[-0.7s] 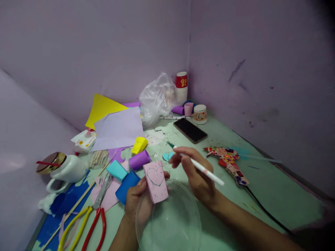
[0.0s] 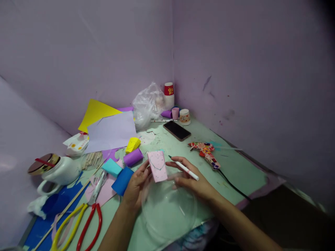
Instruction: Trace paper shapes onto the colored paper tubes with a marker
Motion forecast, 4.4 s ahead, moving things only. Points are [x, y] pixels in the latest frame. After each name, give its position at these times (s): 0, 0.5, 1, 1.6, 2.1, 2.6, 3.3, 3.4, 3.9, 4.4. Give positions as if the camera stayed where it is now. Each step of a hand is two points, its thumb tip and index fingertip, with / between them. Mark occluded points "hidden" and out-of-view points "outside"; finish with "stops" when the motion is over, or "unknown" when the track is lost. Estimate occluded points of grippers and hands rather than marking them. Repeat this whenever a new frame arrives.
pink paper tube with heart outline: [158, 166] [157, 160] [171, 161] [168, 164] [160, 156] [174, 170] stops
white marker: [184, 168] [186, 164] [193, 156] [183, 154] [185, 146] [187, 155] [192, 158] [190, 151] [189, 145] [172, 140]
clear round plastic lid: [169, 208] [161, 198] [163, 192] [169, 194] [160, 171] [167, 195] [161, 194] stops
yellow paper tube: [133, 145] [133, 145] [133, 145] [133, 145] [133, 145] [133, 145] [133, 145] [133, 145] [134, 145] [136, 164]
left hand: [150, 169]/[152, 157] [145, 184]/[139, 179] [196, 201]/[191, 186] [152, 186]/[147, 176] [149, 186]/[153, 183] [155, 193]/[152, 180] [122, 190]/[122, 185] [115, 180]/[117, 177] [134, 139]/[131, 139] [130, 160]/[141, 154]
right hand: [174, 180]/[173, 161] [175, 169]/[176, 156] [180, 155]/[181, 148] [172, 157]/[172, 151] [173, 146]/[176, 142] [176, 156]/[174, 150] [179, 155]/[181, 149] [175, 149]/[177, 142] [177, 144]/[176, 137] [169, 141]/[162, 137]

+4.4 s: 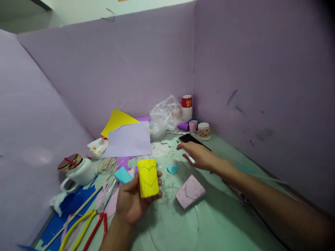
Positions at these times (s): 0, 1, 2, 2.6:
white marker: [188, 155] [178, 155] stops
yellow paper tube: [148, 178] [153, 183] [148, 181] [166, 181]
patterned hot glue gun: [231, 177] [228, 176] [241, 165] [231, 164]
left hand: [142, 173]/[154, 167] [147, 183]/[153, 173] [145, 181]/[146, 172] [170, 185]/[156, 175]
right hand: [185, 157]/[177, 151] [240, 182]/[243, 188] [234, 182]/[239, 182] [225, 175]/[234, 179]

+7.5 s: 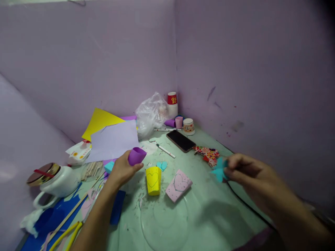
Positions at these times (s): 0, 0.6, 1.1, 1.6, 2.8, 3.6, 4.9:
purple paper tube: [137, 156] [136, 214] [137, 214] [137, 210] [142, 213] [142, 214] [146, 210]
teal paper butterfly cutout: [220, 169] [154, 210] [155, 222] [142, 220] [143, 209] [144, 209] [148, 207]
left hand: [143, 164]/[138, 158] [136, 213]/[137, 199] [140, 211]/[140, 195] [138, 209]/[140, 195] [145, 212]/[144, 196] [150, 211]/[145, 195] [151, 210]/[151, 197]
right hand: [221, 169]/[229, 168] [154, 215]/[157, 213] [154, 223]/[157, 221] [139, 213]/[142, 212] [148, 191]/[142, 187] [147, 204]/[139, 197] [148, 199]/[142, 200]

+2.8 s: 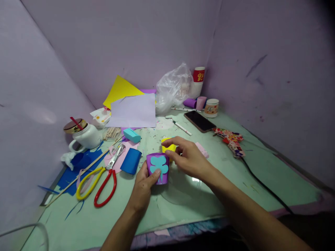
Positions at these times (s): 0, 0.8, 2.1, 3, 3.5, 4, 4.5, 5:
left hand: [161, 168]/[160, 157] [166, 167]/[161, 157] [167, 167]/[165, 160] [165, 164]/[165, 158] [164, 163]/[164, 159] [164, 162]/[163, 160] [165, 162]/[162, 163] [163, 159]/[161, 160]
right hand: [166, 152]/[160, 148] [163, 162]/[156, 156] [164, 160]/[159, 159] [163, 158]/[158, 158] [164, 159]/[163, 142] [163, 158]/[162, 153] [198, 119]/[193, 119] [186, 127]/[185, 130]

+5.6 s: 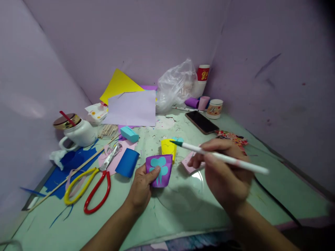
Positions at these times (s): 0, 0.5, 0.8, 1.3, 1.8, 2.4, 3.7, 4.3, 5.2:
white marker: [220, 157] [192, 152] [188, 153] [185, 153] [184, 152] [185, 152] [190, 149] [194, 150] [194, 152]
right hand: [206, 151]/[203, 147] [181, 154]/[177, 155] [176, 155]/[173, 156] [173, 155]/[170, 155] [173, 154]/[170, 156] [175, 155]/[173, 156] [179, 151]/[177, 153] [184, 152]/[180, 153] [183, 154]/[180, 155]

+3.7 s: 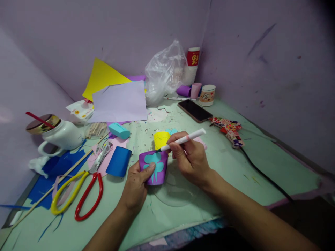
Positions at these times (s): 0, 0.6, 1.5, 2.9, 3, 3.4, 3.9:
white marker: [182, 141] [186, 141] [186, 143] [187, 148] [186, 150] [182, 153] [182, 153]
right hand: [171, 144]/[168, 146] [175, 144]/[172, 146] [175, 147]/[171, 148] [175, 152]/[172, 154] [174, 153]/[172, 155] [170, 156]/[167, 157] [171, 157]/[168, 158]

